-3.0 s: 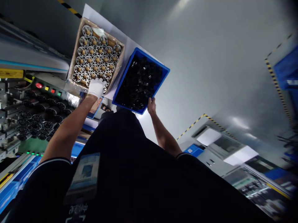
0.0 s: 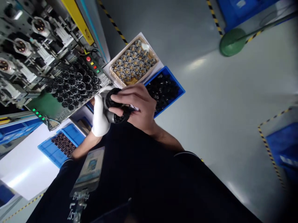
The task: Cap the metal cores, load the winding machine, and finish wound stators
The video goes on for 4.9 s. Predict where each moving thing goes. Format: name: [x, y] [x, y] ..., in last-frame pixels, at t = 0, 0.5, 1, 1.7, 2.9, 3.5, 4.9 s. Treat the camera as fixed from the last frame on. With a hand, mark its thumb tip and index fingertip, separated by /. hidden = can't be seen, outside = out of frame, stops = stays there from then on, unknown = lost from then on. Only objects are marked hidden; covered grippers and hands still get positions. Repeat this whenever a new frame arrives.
pair of metal stator cores: hidden [86, 113] [83, 112] [79, 112] [75, 113] [85, 109] [115, 110]
black plastic end caps: [118, 107] [91, 115] [106, 109] [94, 109] [80, 113] [89, 108] hidden
right hand: [113, 110]/[110, 100] [86, 120]/[79, 106] [95, 107]/[88, 103] [89, 118]/[91, 110] [89, 127]/[77, 115] [93, 123]/[89, 112] [154, 96]/[155, 93]

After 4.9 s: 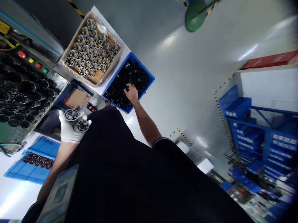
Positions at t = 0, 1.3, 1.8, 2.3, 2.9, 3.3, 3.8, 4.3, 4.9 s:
pair of metal stator cores: [77, 120] hidden hidden outside outside outside outside [11, 157] [11, 112]
black plastic end caps: [128, 89] [3, 165] outside outside outside outside outside hidden hidden
right hand: [125, 90]/[125, 85] [24, 169]/outside [3, 183]/outside [5, 182]/outside [4, 167]/outside [10, 176]/outside outside outside [80, 129]/[83, 123]

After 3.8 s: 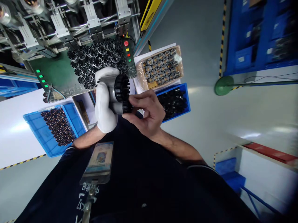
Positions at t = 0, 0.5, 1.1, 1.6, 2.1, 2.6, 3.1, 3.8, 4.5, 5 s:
pair of metal stator cores: [112, 99] [101, 101] [84, 68] [83, 67] hidden hidden hidden hidden hidden hidden
pair of metal stator cores: hidden hidden hidden hidden hidden [154, 73] [155, 74] [149, 83] [136, 101] [142, 103]
black plastic end caps: hidden hidden hidden hidden hidden hidden [169, 109] [192, 100] [162, 105] [165, 106]
right hand: [124, 116]/[128, 101] [91, 111]/[83, 76] [128, 113]/[128, 110] [130, 114]/[130, 110] [151, 110]/[154, 105] [158, 109]/[160, 105] [166, 107]/[167, 106] [180, 107]/[190, 94] [147, 107]/[156, 102] [152, 109]/[160, 92]

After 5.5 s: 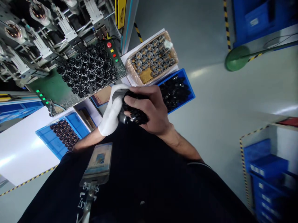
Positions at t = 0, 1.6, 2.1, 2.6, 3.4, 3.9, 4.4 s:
pair of metal stator cores: [121, 107] [113, 100] [120, 101] [133, 110] [145, 110] [141, 114] [112, 119]
black plastic end caps: [135, 109] [121, 106] [129, 103] hidden hidden hidden hidden
black plastic end caps: hidden hidden hidden hidden [171, 100] [174, 111] [126, 122]
left hand: [116, 98]/[128, 91] [101, 83]/[122, 82] [111, 96]/[108, 89] [134, 93]/[138, 105] [150, 95]/[149, 104] [137, 92]/[148, 103] [104, 111]/[116, 105]
right hand: [126, 112]/[122, 100] [119, 125]/[121, 110] [125, 119]/[130, 101] [152, 104]/[153, 106] [167, 96]/[167, 98] [164, 118]/[169, 110] [117, 131]/[119, 116]

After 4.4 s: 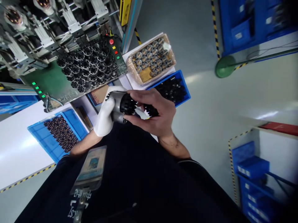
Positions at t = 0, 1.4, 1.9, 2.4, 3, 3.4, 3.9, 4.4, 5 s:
pair of metal stator cores: [117, 107] [89, 95] [97, 91] [87, 103] [79, 82] [78, 80] hidden hidden hidden
pair of metal stator cores: hidden hidden hidden hidden hidden hidden hidden [138, 63] [145, 61]
black plastic end caps: [134, 105] [96, 95] [103, 91] hidden hidden hidden hidden hidden hidden
left hand: [112, 94]/[121, 92] [75, 78]/[87, 80] [83, 74]/[96, 76] unknown
right hand: [123, 116]/[129, 95] [97, 116]/[95, 101] [104, 109]/[103, 96] [84, 113]/[73, 76] [123, 107]/[121, 103] [125, 107]/[124, 104] [148, 101]/[149, 97] [157, 101]/[158, 96] [164, 98]/[164, 95]

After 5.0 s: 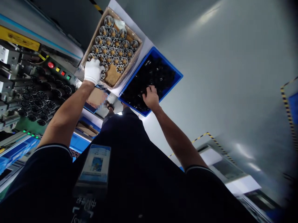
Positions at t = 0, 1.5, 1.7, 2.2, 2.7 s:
pair of metal stator cores: [99, 68] [43, 174] [32, 183] [27, 185] [28, 179]
black plastic end caps: [146, 93] [21, 202] [29, 191] [37, 182] [40, 187]
left hand: [108, 66]/[104, 69] [17, 166]/[47, 144] [13, 169]/[40, 156] [9, 173]/[39, 154] [21, 170]/[38, 151]
right hand: [144, 94]/[144, 89] [27, 190]/[2, 207] [31, 183]/[9, 190] [41, 184]/[25, 179] [41, 177]/[20, 181]

